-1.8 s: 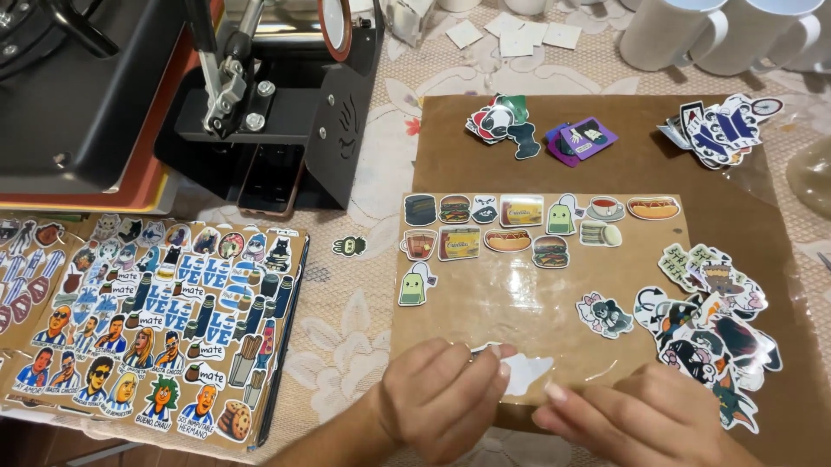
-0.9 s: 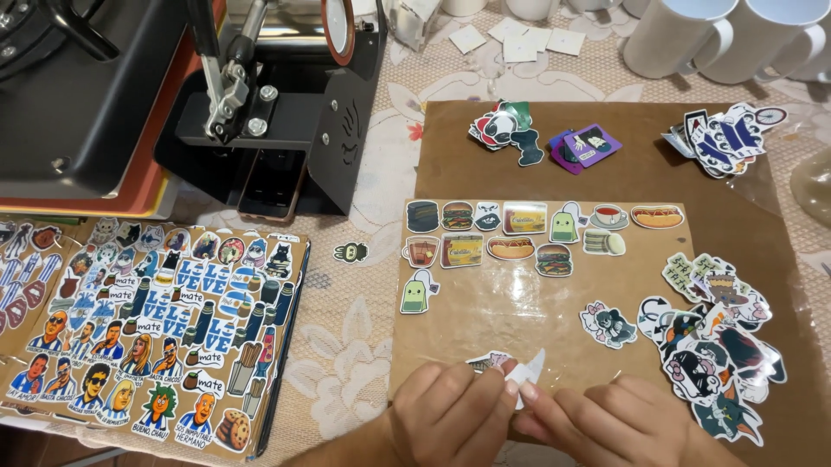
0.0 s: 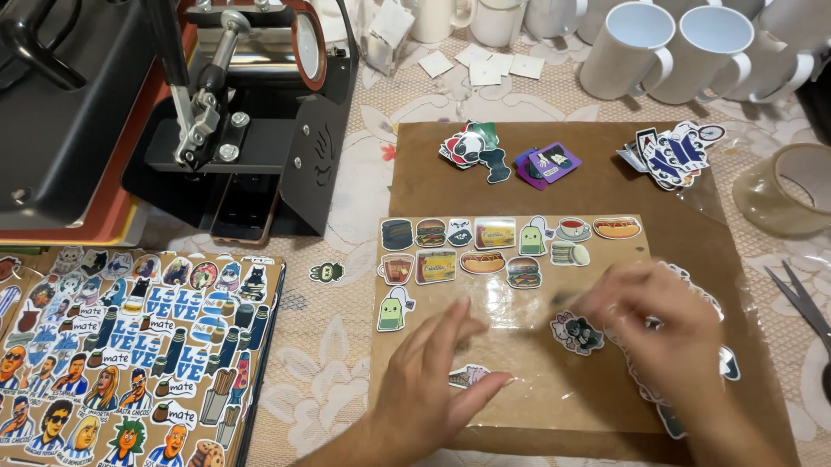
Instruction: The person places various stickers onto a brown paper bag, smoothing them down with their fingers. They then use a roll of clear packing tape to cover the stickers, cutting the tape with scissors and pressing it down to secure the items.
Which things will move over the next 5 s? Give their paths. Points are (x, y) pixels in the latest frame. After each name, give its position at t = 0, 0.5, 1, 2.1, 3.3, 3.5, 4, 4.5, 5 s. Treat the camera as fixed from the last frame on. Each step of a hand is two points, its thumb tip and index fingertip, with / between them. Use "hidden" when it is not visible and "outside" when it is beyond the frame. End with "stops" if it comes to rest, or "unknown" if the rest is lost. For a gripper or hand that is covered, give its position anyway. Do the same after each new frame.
pink ice cream cone sticker: (569, 298) (610, 251) (572, 254) (574, 255) stops
light brown sheet with food stickers: (517, 322) (483, 315) stops
roll of clear packing tape: (787, 191) (787, 191) (787, 191) (787, 191) (787, 191) (804, 186) (742, 205) (680, 316) (643, 319)
left hand: (513, 378)/(463, 301) (445, 357)/(451, 294) (524, 338)/(529, 277) (579, 331)/(577, 260) (400, 347)/(401, 347) (440, 345)/(442, 346) (556, 318)/(564, 288) (592, 307)/(633, 275) (604, 331)/(610, 279)
right hand: (589, 302)/(587, 304) (624, 255)/(620, 242) (582, 253)/(594, 241) (598, 258)/(608, 247) (822, 234)/outside (784, 237)/(803, 196) (730, 277)/(742, 257) (642, 379)/(624, 346) (622, 363)/(597, 352)

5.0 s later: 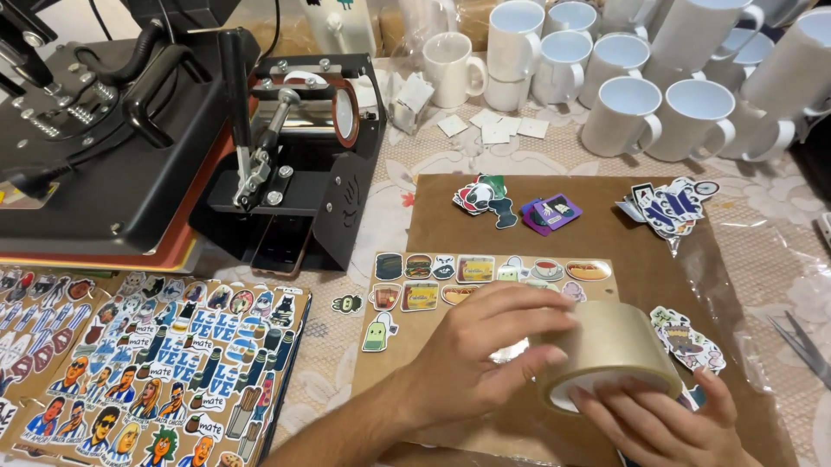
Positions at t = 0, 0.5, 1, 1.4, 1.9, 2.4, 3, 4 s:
roll of clear packing tape: (608, 357) (608, 363) (595, 353) (600, 363) (609, 376) (600, 363) (622, 387) (621, 421)
left hand: (560, 361)/(570, 318) (548, 391)/(555, 310) (555, 353)/(579, 290) (579, 389)/(594, 313) (550, 386)/(565, 315) (577, 403)/(595, 324) (572, 415)/(592, 332) (595, 458)/(601, 392)
right hand: (608, 405)/(583, 392) (615, 436)/(685, 357) (615, 422)/(656, 360) (610, 426)/(670, 364) (604, 429)/(660, 349) (587, 418)/(648, 348) (601, 445)/(648, 364) (641, 460)/(634, 392)

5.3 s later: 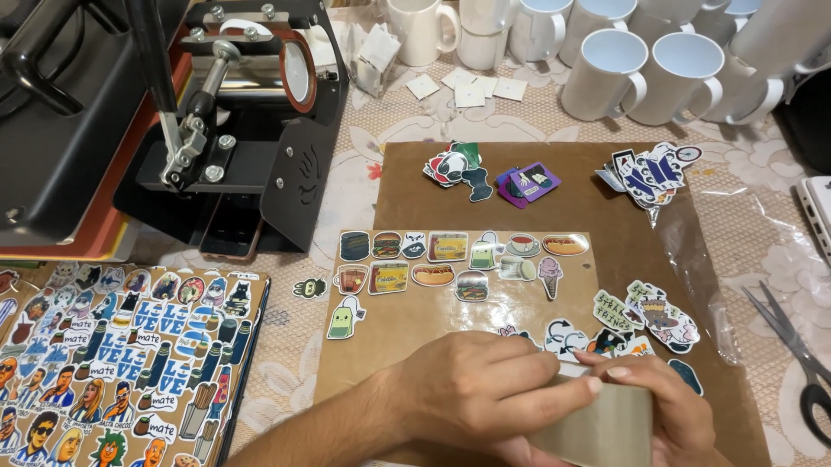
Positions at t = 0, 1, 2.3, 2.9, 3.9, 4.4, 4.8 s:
roll of clear packing tape: (593, 419) (581, 414) (589, 397) (594, 395) (614, 404) (592, 362) (547, 342)
left hand: outside/(587, 383) (547, 386)/(565, 384) (557, 356)/(546, 356) (553, 360)/(566, 354) (552, 453)/(585, 388) outside/(590, 434) (578, 415)/(562, 405)
right hand: (611, 438)/(614, 373) (622, 418)/(595, 365) (587, 438)/(596, 347) (603, 442)/(606, 349) (663, 466)/(635, 342) (641, 435)/(673, 420) (646, 414)/(627, 403)

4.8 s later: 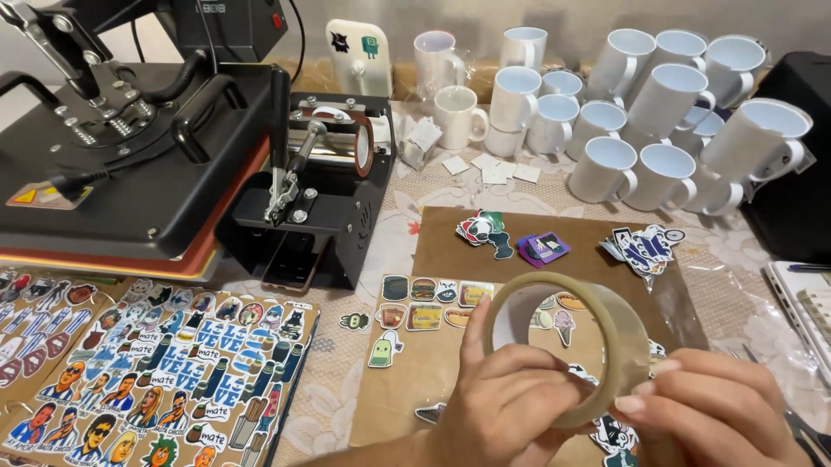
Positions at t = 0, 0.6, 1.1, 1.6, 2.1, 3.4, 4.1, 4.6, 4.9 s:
roll of clear packing tape: (566, 350) (566, 347) (566, 351) (566, 348) (565, 349) (590, 321) (582, 325) (574, 328) (564, 321)
left hand: (590, 400)/(578, 396) (584, 395)/(576, 394) (591, 404)/(577, 395) (584, 399)/(578, 395) (567, 390)/(576, 390) (484, 290)/(500, 252) (487, 295)/(498, 291) (505, 309)/(493, 309) (496, 301)/(484, 310)
right hand: (638, 401)/(624, 396) (634, 404)/(622, 393) (636, 407)/(623, 395) (636, 411)/(622, 394) (624, 401)/(623, 393) (558, 365)/(580, 380) (578, 358)/(556, 363) (559, 376)/(565, 368) (546, 381)/(562, 357)

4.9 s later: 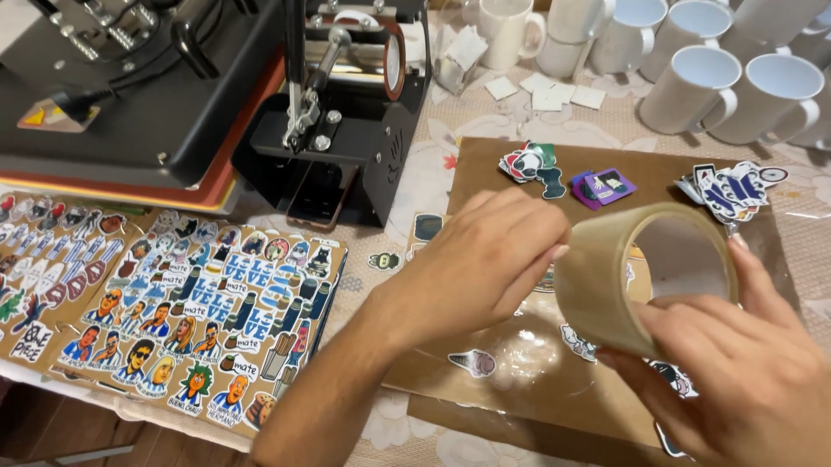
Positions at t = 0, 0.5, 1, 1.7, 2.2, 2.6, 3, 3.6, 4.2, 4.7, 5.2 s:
roll of clear packing tape: (645, 279) (623, 272) (631, 267) (666, 286) (658, 281) (657, 277) (658, 276) (652, 279) (664, 259) (604, 301) (552, 353)
left hand: (559, 250)/(540, 260) (554, 229)/(550, 253) (540, 243)/(546, 258) (593, 280)/(595, 240) (582, 252)/(590, 230) (564, 243)/(593, 226) (569, 243)/(594, 198) (564, 238)/(571, 247) (565, 243)/(573, 258) (573, 242)/(553, 247) (563, 285)/(556, 288)
right hand: (610, 347)/(633, 321) (615, 341)/(644, 320) (607, 340)/(620, 310) (627, 342)/(643, 343) (626, 340)/(636, 342) (628, 332)/(639, 336) (629, 325)/(642, 335) (623, 328)/(652, 353) (625, 314)/(671, 307) (571, 355)/(612, 333) (533, 389)/(543, 350)

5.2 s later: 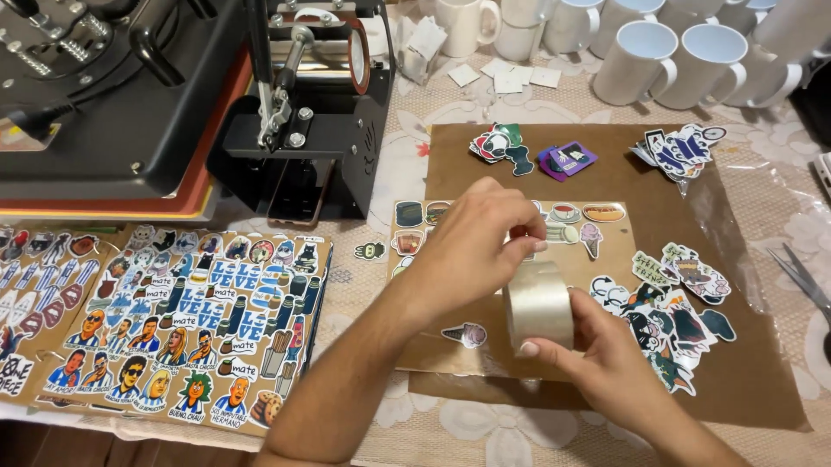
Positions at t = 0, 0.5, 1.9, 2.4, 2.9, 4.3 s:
roll of clear packing tape: (539, 309) (530, 318) (523, 311) (531, 311) (521, 308) (511, 301)
black-handled scissors: (805, 285) (805, 285) hidden (789, 271) (802, 325) (631, 278)
left hand: (543, 243)/(536, 247) (555, 270)/(550, 269) (560, 259)/(539, 263) (557, 266)/(537, 265) (563, 246)/(535, 255) (541, 235)/(526, 237)
right hand: (525, 345)/(530, 310) (495, 346)/(533, 326) unknown

